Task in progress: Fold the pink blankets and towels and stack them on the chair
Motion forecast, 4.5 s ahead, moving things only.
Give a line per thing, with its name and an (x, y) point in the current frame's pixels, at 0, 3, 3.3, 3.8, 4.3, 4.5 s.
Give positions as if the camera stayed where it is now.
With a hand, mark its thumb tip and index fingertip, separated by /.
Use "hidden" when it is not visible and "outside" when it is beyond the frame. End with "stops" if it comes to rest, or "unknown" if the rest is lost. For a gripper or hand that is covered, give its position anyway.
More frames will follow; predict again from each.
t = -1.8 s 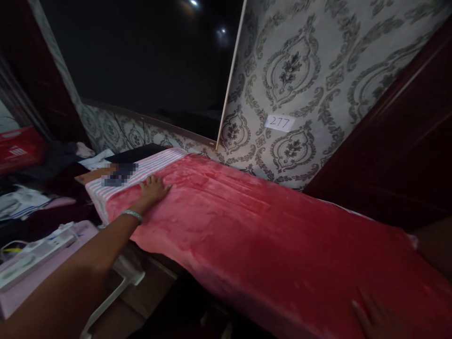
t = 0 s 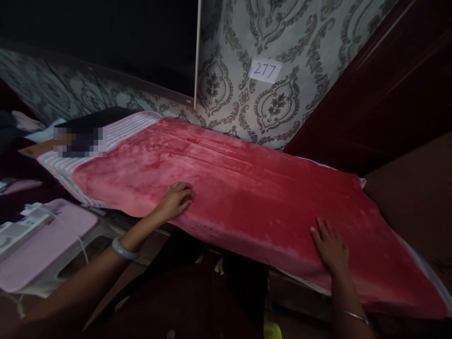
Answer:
right hand: (312, 228)/(317, 219) (364, 235)/(369, 234) (289, 204)/(291, 195) (269, 207)/(269, 195) (267, 192)/(270, 184) (253, 185)/(255, 177)

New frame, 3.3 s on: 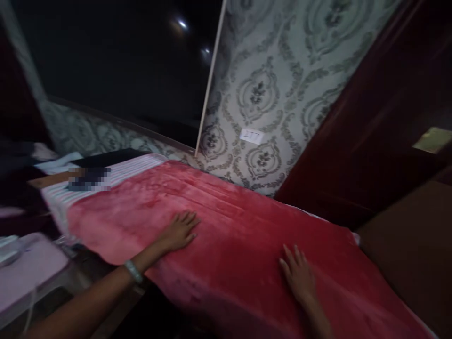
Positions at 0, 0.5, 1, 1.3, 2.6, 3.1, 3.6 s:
left hand: (195, 235)/(200, 220) (160, 226)/(160, 213) (173, 209)/(174, 197) (193, 206)/(194, 198) (179, 177)/(177, 171) (231, 204)/(235, 198) (171, 166)/(166, 164)
right hand: (284, 260)/(285, 249) (262, 262)/(263, 247) (260, 243)/(263, 233) (246, 233)/(249, 224) (237, 215)/(241, 210) stops

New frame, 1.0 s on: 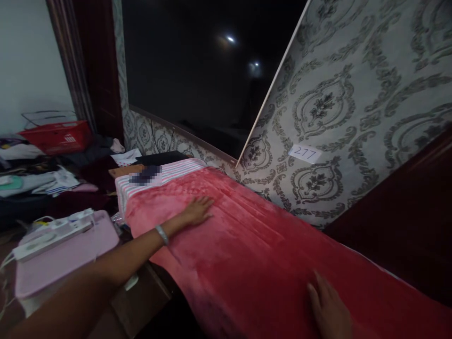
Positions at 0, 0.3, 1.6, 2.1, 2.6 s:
left hand: (211, 215)/(212, 203) (230, 216)/(231, 208) (218, 182)/(217, 176) (270, 223)/(275, 217) (211, 170)/(207, 167)
right hand: (309, 285)/(311, 272) (288, 265)/(291, 253) (277, 239)/(280, 233) stops

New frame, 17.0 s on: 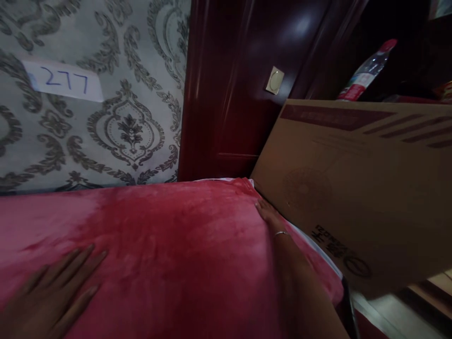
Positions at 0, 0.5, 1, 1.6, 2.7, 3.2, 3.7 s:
right hand: (255, 203)/(257, 200) (235, 193)/(237, 189) (237, 190)/(241, 189) (164, 221)/(165, 209) (195, 269)/(202, 244) stops

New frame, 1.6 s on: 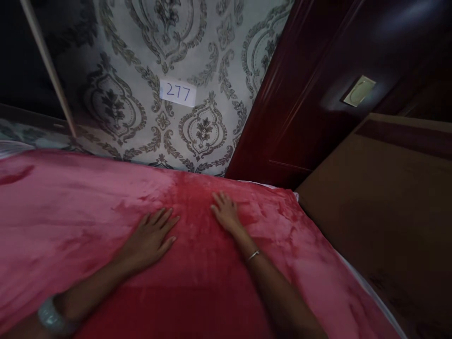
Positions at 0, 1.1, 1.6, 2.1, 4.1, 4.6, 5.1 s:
pink plush blanket: (173, 240) (173, 240) (173, 240) (173, 240) (173, 240) (155, 252) (186, 239)
left hand: (174, 235)/(180, 217) (173, 263)/(183, 236) outside (66, 337)/(88, 285) outside outside unknown
right hand: (215, 205)/(215, 195) (236, 252)/(243, 234) stops

